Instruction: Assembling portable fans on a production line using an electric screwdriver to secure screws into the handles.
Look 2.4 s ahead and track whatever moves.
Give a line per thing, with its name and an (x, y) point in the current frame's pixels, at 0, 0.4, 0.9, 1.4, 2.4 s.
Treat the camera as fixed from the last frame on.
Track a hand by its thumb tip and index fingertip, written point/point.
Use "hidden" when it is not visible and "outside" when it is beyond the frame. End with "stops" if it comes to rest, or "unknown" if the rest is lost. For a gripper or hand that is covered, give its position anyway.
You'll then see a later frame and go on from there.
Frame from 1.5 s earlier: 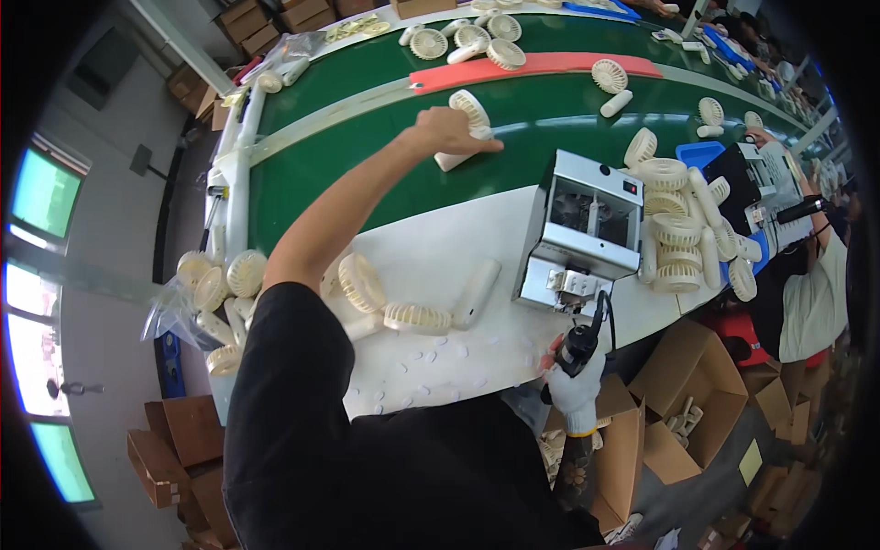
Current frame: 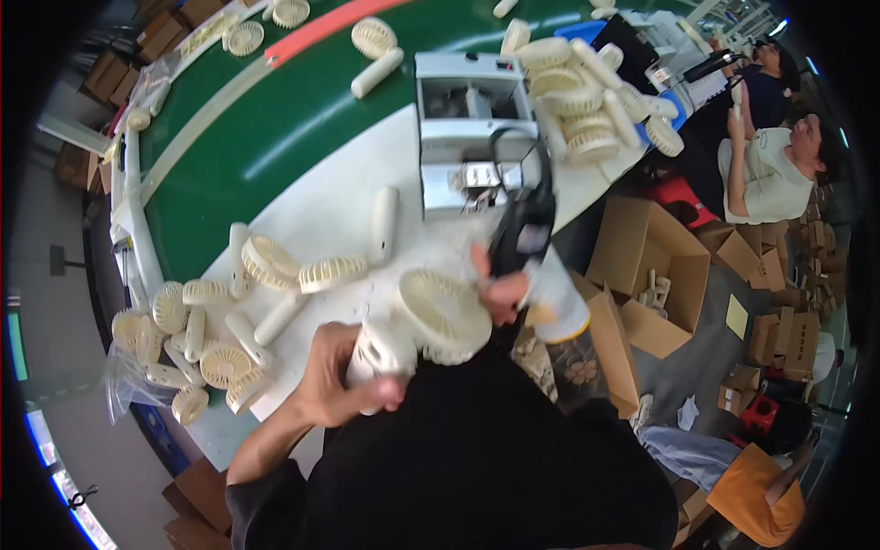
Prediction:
cream portable fan: (410, 338) (427, 312) (452, 287) (463, 287) (444, 294)
black electric screwdriver: (523, 241) (561, 197) (542, 221) (533, 266) (520, 173)
left hand: (416, 415)/(409, 369) (467, 310)/(464, 322) (499, 293)/(488, 321) (505, 303)/(498, 315) (490, 301)/(474, 321)
right hand: (493, 286)/(482, 254) (614, 195)/(604, 140) (617, 230)/(616, 210) (598, 341)/(630, 246) (565, 158)/(542, 123)

